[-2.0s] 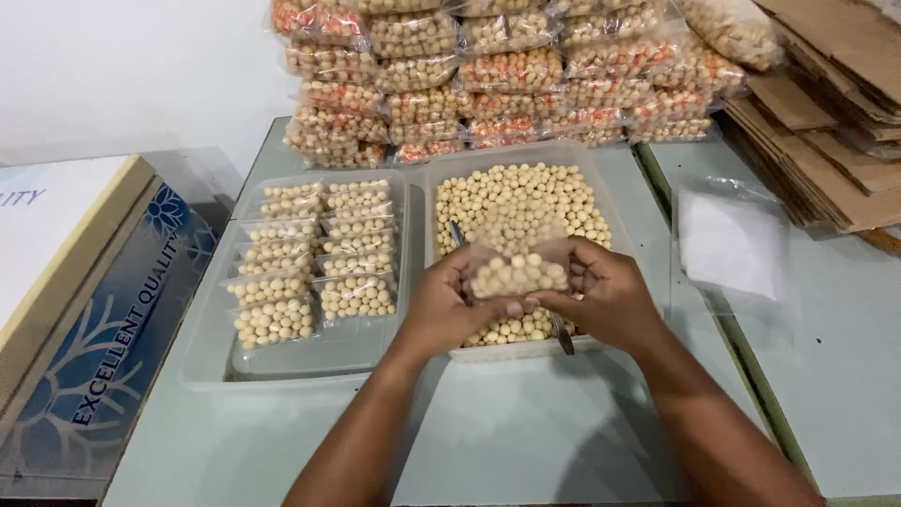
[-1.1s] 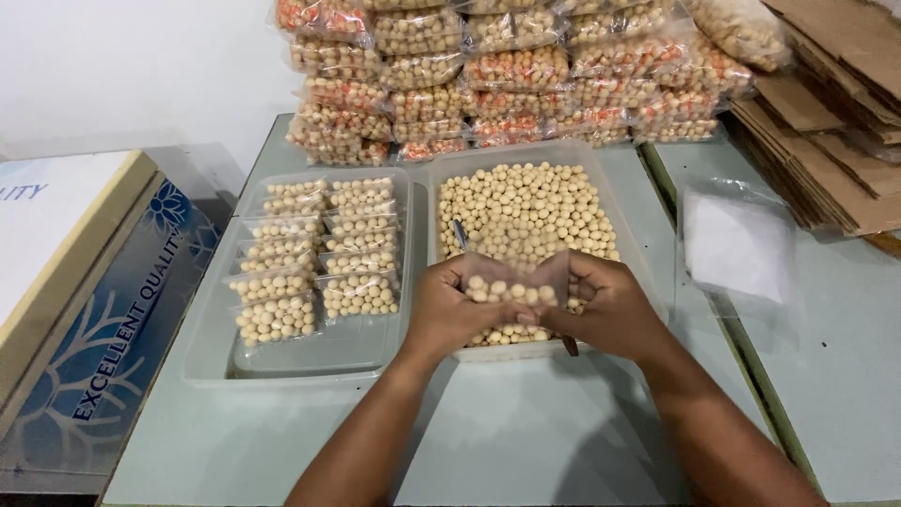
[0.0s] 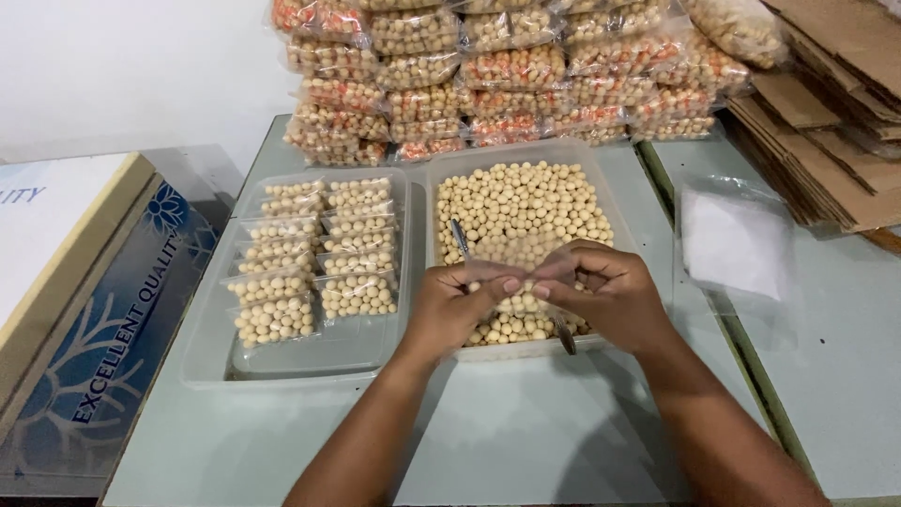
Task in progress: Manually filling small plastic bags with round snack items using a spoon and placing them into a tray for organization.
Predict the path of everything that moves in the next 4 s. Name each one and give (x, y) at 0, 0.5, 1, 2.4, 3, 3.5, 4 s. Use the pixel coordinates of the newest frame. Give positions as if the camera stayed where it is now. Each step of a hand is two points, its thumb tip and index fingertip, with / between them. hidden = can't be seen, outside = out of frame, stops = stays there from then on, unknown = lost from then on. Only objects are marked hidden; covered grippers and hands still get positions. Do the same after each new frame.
small clear plastic bag of round snacks: (515, 287) (521, 285) (526, 286) (523, 276) stops
left hand: (518, 281)/(521, 272) (519, 282)/(513, 266) (515, 276)/(512, 267) (496, 281)/(501, 270) (519, 287)/(512, 268) (510, 280)/(511, 269) (491, 270)/(497, 266)
right hand: (533, 289)/(536, 275) (544, 269)/(542, 268) (537, 294)/(537, 270) (548, 274)/(537, 259) (555, 270)/(548, 268) (549, 283)/(541, 266) (558, 275)/(554, 274)

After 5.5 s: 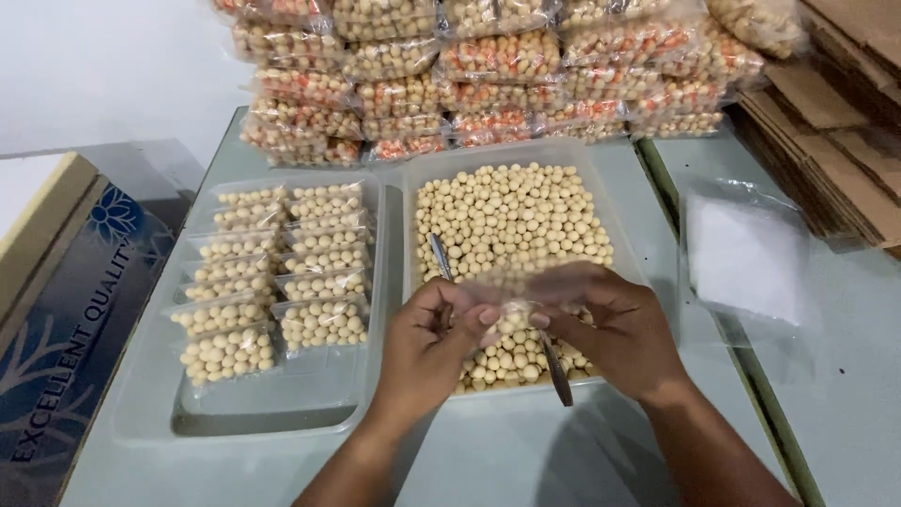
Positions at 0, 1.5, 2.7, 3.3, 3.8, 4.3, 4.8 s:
small clear plastic bag of round snacks: (512, 310) (478, 319) (460, 291) (467, 293) (480, 298) (493, 301) (486, 295)
metal spoon: (552, 361) (557, 371) (583, 272) (593, 272) (593, 266) (623, 239) (587, 249)
left hand: (488, 312)/(474, 322) (523, 385)/(480, 287) (502, 335)/(455, 264) (504, 344)/(455, 274) (504, 354)/(465, 286) (518, 347)/(501, 297) (515, 340)/(489, 288)
right hand: (539, 318)/(535, 289) (544, 346)/(535, 299) (620, 241)/(608, 254) (638, 246)/(625, 249) (649, 237)/(631, 242) (706, 226)/(683, 221) (670, 248)/(657, 229)

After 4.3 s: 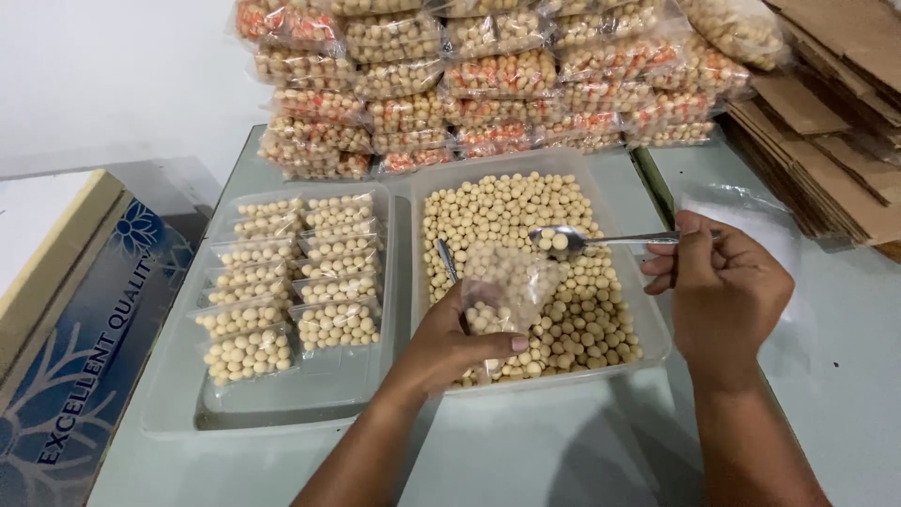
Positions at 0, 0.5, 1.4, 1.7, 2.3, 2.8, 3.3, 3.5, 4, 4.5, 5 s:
small clear plastic bag of round snacks: (498, 299) (491, 294) (473, 291) (481, 292) (491, 296) (493, 295) (481, 300) (482, 302) (481, 299) (472, 290) (476, 291)
metal spoon: (619, 239) (584, 247) (578, 269) (581, 268) (589, 231) (591, 233) (603, 242) (575, 265) (578, 273) (575, 271) (570, 271)
left hand: (523, 340)/(506, 296) (520, 334)/(495, 288) (501, 331)/(459, 269) (503, 337)/(467, 276) (512, 329)/(499, 301) (512, 329)/(497, 299) (513, 348)/(471, 285) (505, 354)/(467, 283) (504, 347)/(465, 280) (501, 324)/(459, 273) (501, 331)/(461, 275)
right hand: (696, 224)/(675, 220) (660, 242)/(648, 226) (611, 238)/(605, 255) (629, 238)/(610, 243) (656, 205)/(636, 206) (673, 209)/(648, 203) (657, 221)/(642, 217) (596, 237)/(595, 238) (608, 243)/(600, 247) (608, 244)/(600, 251) (602, 242)/(595, 256)

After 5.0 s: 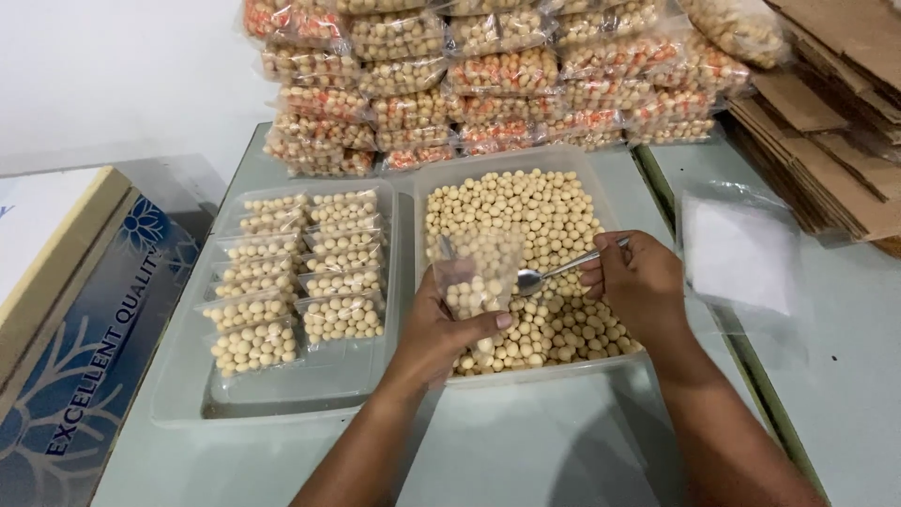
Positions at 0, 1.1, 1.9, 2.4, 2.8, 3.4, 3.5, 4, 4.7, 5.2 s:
metal spoon: (570, 265) (603, 210) (560, 267) (559, 262) (573, 253) (595, 234) (601, 221) (582, 204) (569, 261) (567, 267)
left hand: (502, 322)/(463, 269) (504, 316)/(463, 265) (506, 309)/(453, 257) (503, 306)/(454, 257) (500, 315)/(459, 264) (496, 320)/(465, 271) (501, 323)/(470, 275) (510, 322)/(480, 267) (509, 314)/(445, 253) (507, 316)/(447, 256)
right hand: (602, 236)/(595, 251) (657, 184)/(644, 179) (598, 235)/(588, 245) (594, 235)/(584, 248) (610, 236)/(595, 240) (632, 216)/(618, 217) (651, 204)/(635, 206) (640, 189)/(627, 179) (594, 230)/(589, 232) (598, 240)/(589, 245)

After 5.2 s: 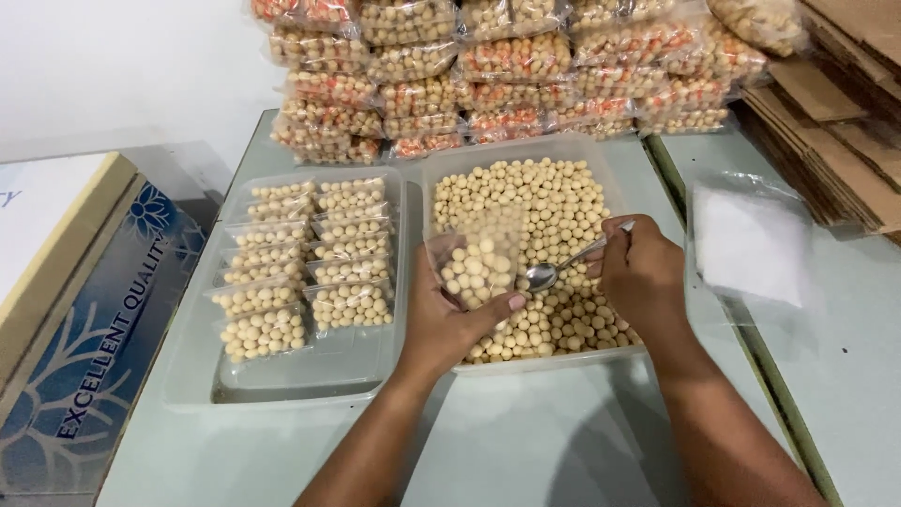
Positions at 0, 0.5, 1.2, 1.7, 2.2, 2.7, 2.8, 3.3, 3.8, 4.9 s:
small clear plastic bag of round snacks: (479, 262) (480, 262) (482, 261) (483, 263) (482, 262) (490, 270) (494, 274) (499, 276) (483, 260) (528, 246)
metal spoon: (577, 256) (576, 260) (577, 262) (573, 262) (575, 264) (597, 226) (604, 205) (580, 188) (562, 256) (555, 331)
left hand: (519, 304)/(458, 244) (521, 304)/(462, 246) (524, 303)/(466, 247) (526, 304)/(465, 246) (524, 303)/(466, 244) (521, 320)/(474, 259) (521, 320)/(484, 257) (520, 323)/(491, 258) (496, 297)/(464, 239) (545, 285)/(522, 238)
right hand: (610, 230)/(600, 235) (612, 237)/(602, 245) (618, 231)/(605, 242) (603, 232)/(594, 242) (609, 236)/(598, 245) (640, 205)/(623, 205) (655, 179)/(632, 183) (639, 149)/(625, 154) (589, 268)/(576, 265) (546, 276)/(545, 213)

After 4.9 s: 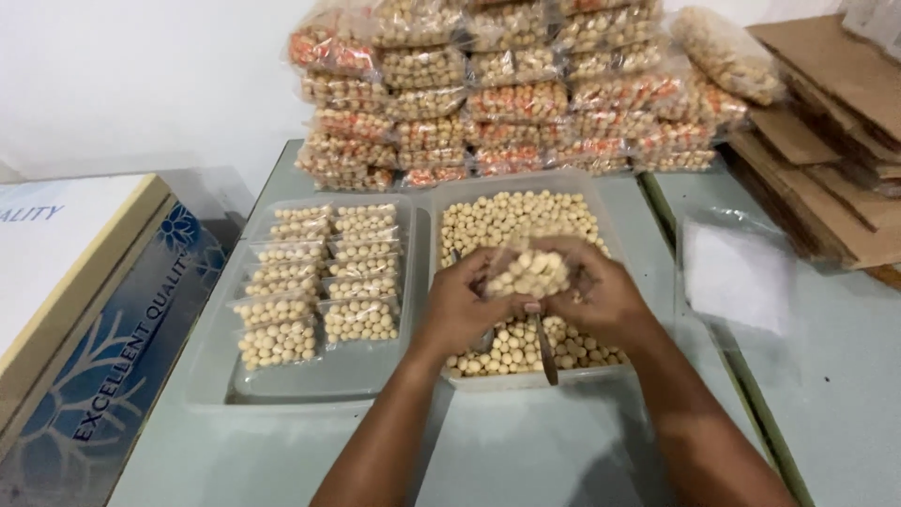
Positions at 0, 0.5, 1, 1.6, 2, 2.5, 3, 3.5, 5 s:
small clear plastic bag of round snacks: (525, 270) (519, 282) (520, 283) (514, 301) (516, 302) (516, 300) (519, 302) (519, 300) (517, 310)
left hand: (539, 305)/(520, 262) (530, 320)/(510, 279) (528, 334)/(514, 290) (535, 329)/(517, 275) (521, 292)/(517, 279) (528, 310)/(518, 300) (532, 299)/(524, 288) (522, 294)/(518, 284) (534, 307)/(519, 283)
right hand: (542, 298)/(542, 241) (531, 330)/(535, 276) (526, 331)/(527, 284) (533, 317)/(532, 277) (531, 310)/(535, 283) (537, 297)/(538, 284) (532, 308)/(535, 282) (534, 304)/(532, 288) (528, 308)/(529, 294)

